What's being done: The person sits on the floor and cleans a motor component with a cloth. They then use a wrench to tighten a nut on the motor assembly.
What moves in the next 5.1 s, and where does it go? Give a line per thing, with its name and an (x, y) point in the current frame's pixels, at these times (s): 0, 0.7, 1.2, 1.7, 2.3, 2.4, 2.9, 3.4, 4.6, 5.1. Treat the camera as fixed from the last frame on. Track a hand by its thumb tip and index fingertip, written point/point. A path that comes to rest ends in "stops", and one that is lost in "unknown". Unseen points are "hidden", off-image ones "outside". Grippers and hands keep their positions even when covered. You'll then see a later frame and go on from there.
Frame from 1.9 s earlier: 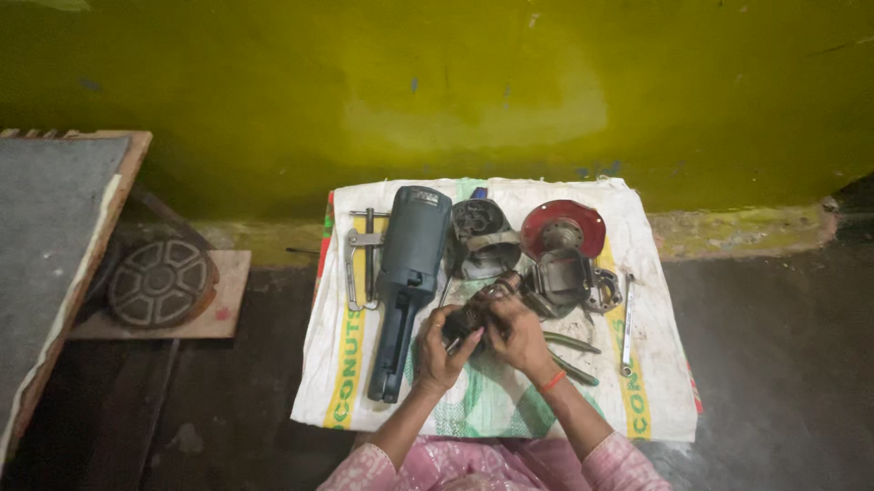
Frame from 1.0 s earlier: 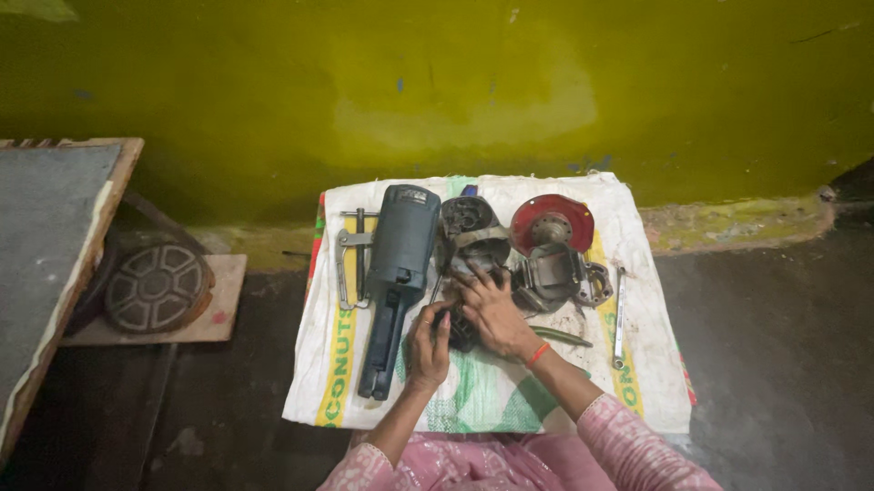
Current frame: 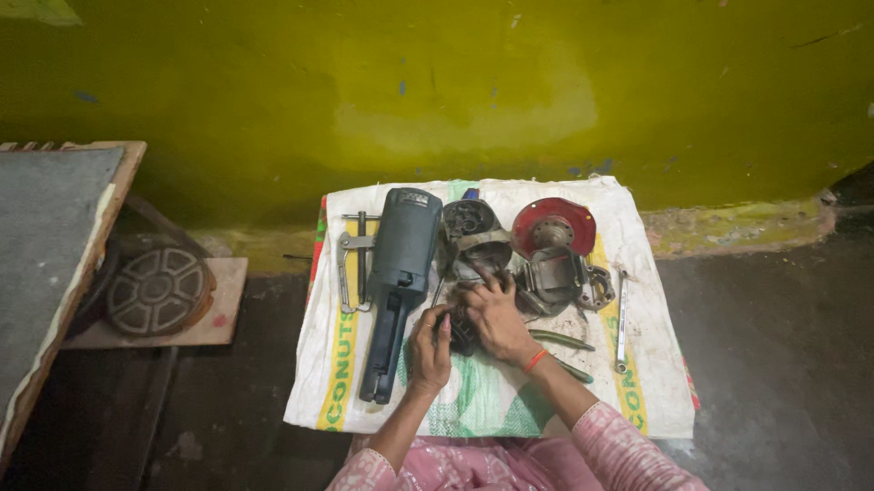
motor armature with shaft: (467, 318) (468, 318) (472, 318) (469, 318) (470, 318) (470, 319) (469, 318) (472, 317) (481, 309) (482, 307)
small dark cleaning cloth: (463, 293) (462, 295) (478, 287) (466, 292) (476, 288) (472, 291) (465, 293) (479, 286) (493, 297) (496, 294)
left hand: (445, 319)/(448, 307) (445, 317)/(449, 306) (445, 320)/(449, 307) (445, 317)/(448, 306) (445, 320)/(448, 309) (446, 319)/(450, 307) (445, 317)/(448, 305) (448, 318)/(451, 307) (468, 307)/(470, 292) (468, 307)/(468, 293)
right hand: (475, 309)/(462, 290) (474, 310)/(462, 291) (478, 298)/(469, 284) (474, 303)/(470, 288) (477, 298)/(474, 290) (476, 300)/(475, 289) (471, 306)/(468, 291) (478, 295)/(475, 281) (500, 311)/(498, 275) (499, 303)/(498, 280)

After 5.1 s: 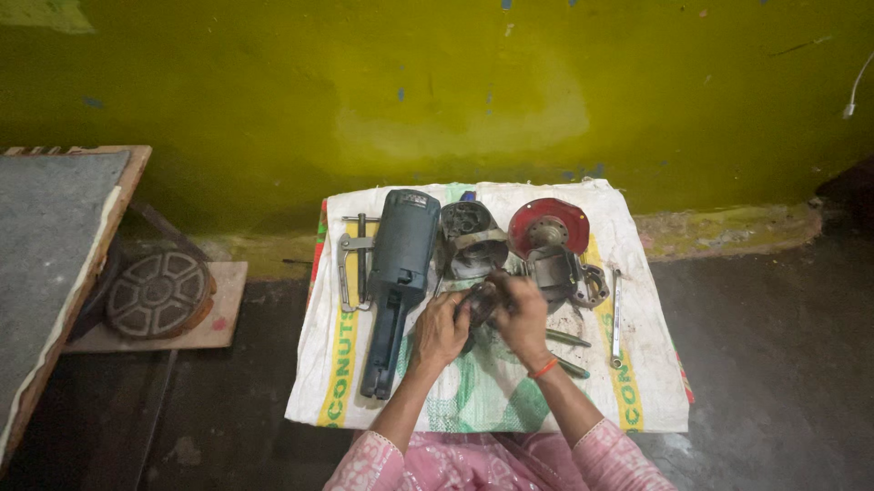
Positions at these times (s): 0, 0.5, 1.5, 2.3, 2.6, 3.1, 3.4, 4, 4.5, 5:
small dark cleaning cloth: (493, 292) (484, 299) (482, 293) (487, 291) (484, 295) (484, 299) (497, 303) (513, 308) (512, 306) (530, 312)
left hand: (465, 305)/(465, 291) (467, 304)/(469, 287) (460, 302)/(460, 290) (462, 302)/(457, 286) (463, 304)/(455, 286) (478, 321)/(458, 293) (483, 324)/(461, 298) (488, 317)/(470, 295) (490, 309)/(487, 303) (497, 304)/(480, 302)
right hand: (496, 301)/(495, 278) (479, 307)/(478, 294) (487, 308)/(480, 291) (490, 306)/(480, 288) (486, 302)/(479, 288) (477, 307)/(483, 292) (490, 317)/(492, 299) (517, 310)/(523, 293) (517, 310)/(523, 294) (520, 310)/(532, 294)

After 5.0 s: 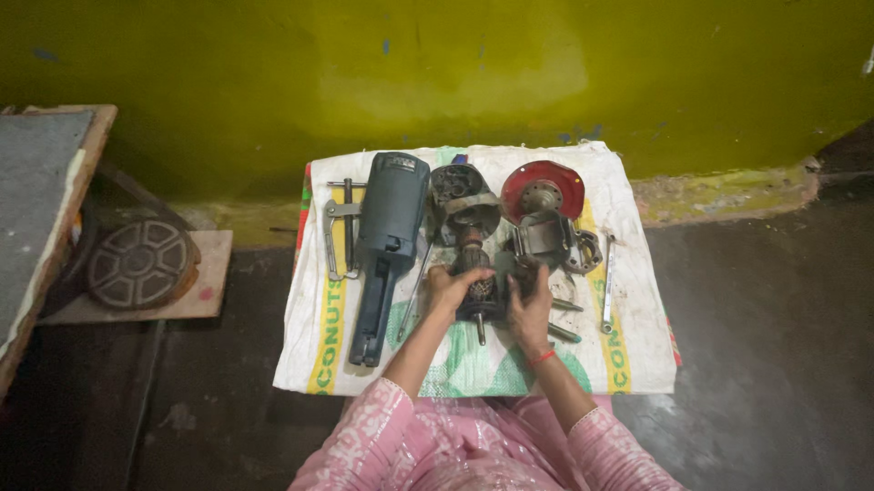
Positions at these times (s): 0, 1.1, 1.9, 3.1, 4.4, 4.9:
small dark cleaning cloth: (522, 281) (481, 263) stops
left hand: (488, 274)/(471, 272) (466, 267)/(468, 244) (459, 266)/(451, 258) stops
right hand: (512, 279)/(523, 262) (471, 274)/(486, 267) (472, 268)/(485, 256) (473, 266)/(472, 259) (471, 259)/(481, 255) (473, 261)/(484, 258)

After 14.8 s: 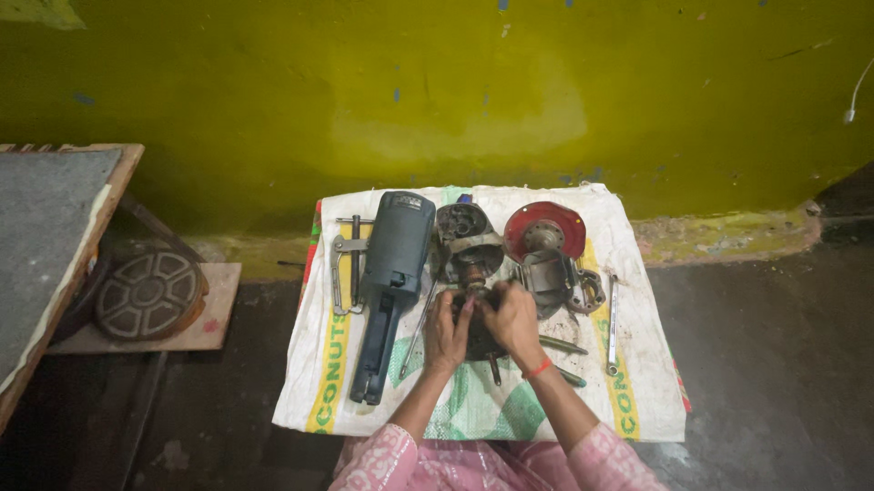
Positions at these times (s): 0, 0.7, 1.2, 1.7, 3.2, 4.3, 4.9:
left hand: (471, 302)/(463, 295) (467, 300)/(461, 297) (465, 300)/(461, 296) (463, 299)/(460, 294) (478, 278)/(469, 300) (469, 293)/(466, 301) (468, 294)/(466, 303)

